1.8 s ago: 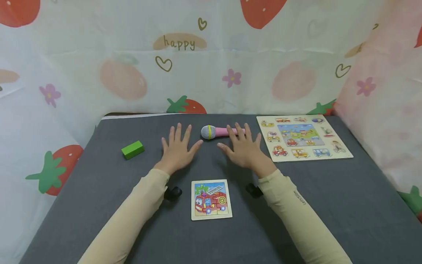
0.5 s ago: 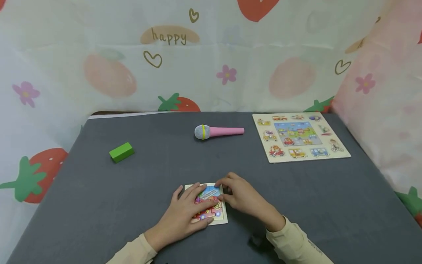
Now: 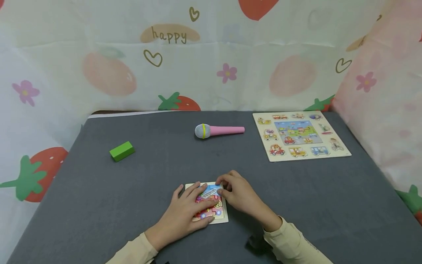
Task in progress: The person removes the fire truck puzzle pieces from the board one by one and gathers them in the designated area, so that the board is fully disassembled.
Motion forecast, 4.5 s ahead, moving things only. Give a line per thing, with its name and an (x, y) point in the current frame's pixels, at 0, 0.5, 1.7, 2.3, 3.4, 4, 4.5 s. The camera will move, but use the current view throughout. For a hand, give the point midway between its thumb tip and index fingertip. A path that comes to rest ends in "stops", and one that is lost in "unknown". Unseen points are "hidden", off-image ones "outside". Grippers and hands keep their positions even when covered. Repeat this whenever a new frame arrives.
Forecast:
blue ladder-tip puzzle piece: (217, 190) (216, 189) (274, 187) (275, 184) stops
left hand: (213, 204) (213, 203) (214, 203) (214, 203) (209, 195) stops
right hand: (214, 184) (213, 181) (265, 177) (267, 176) (220, 194) (216, 198) (216, 198)

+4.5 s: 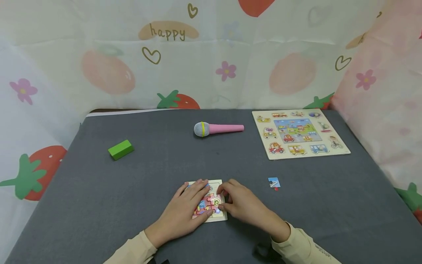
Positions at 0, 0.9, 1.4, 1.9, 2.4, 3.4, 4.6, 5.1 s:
red puzzle piece with yellow hose: (215, 201) (215, 201) (215, 200) (226, 197) (265, 195) (279, 198) stops
right hand: (215, 196) (216, 189) (216, 188) (225, 186) (263, 185) (273, 188) (233, 198) (217, 205)

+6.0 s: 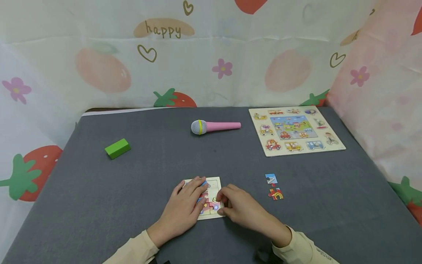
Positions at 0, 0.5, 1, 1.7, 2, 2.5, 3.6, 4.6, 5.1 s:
corner puzzle piece with rear wheel: (215, 208) (214, 207) (246, 202) (285, 212) stops
right hand: (215, 202) (215, 199) (244, 194) (278, 202) (276, 202) (276, 204) (208, 185) (205, 185) (206, 179)

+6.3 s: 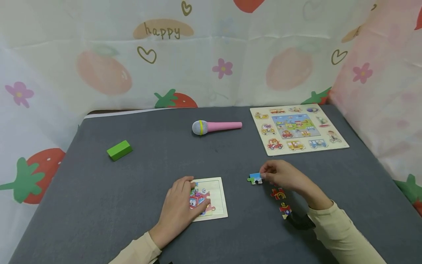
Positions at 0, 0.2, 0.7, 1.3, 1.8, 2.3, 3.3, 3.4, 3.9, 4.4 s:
red puzzle piece with blue window: (202, 199) (202, 199) (202, 199) (202, 199) (202, 199) (202, 199) (204, 200) (204, 199) (211, 196) (258, 191)
right hand: (254, 173) (256, 173) (253, 177) (253, 170) (220, 187) (205, 193) (205, 192) (205, 192) (212, 186) (253, 183)

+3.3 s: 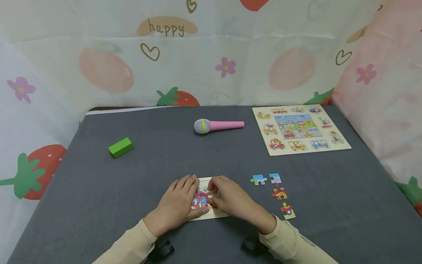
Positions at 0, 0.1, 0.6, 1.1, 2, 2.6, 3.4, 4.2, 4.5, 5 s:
red puzzle piece with blue window: (206, 199) (206, 198) (213, 195) (260, 191) (264, 195) stops
edge puzzle piece with front wheel: (209, 210) (209, 210) (209, 210) (209, 210) (209, 210) (209, 210) (209, 210) (205, 209) (204, 208) (228, 201)
right hand: (207, 191) (207, 191) (214, 185) (255, 183) (261, 191) (262, 184) (212, 202) (208, 202) (209, 200) (230, 195)

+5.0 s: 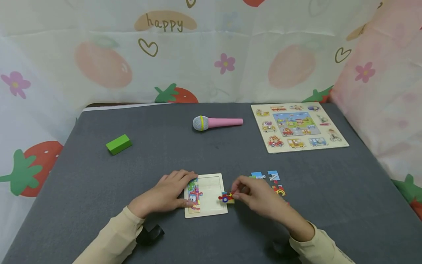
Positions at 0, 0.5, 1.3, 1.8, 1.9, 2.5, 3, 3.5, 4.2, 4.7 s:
edge puzzle piece with front wheel: (227, 198) (266, 212) (268, 212) stops
right hand: (229, 192) (264, 202) (263, 202) (222, 186) (213, 184) (196, 183) (195, 183) (196, 179) stops

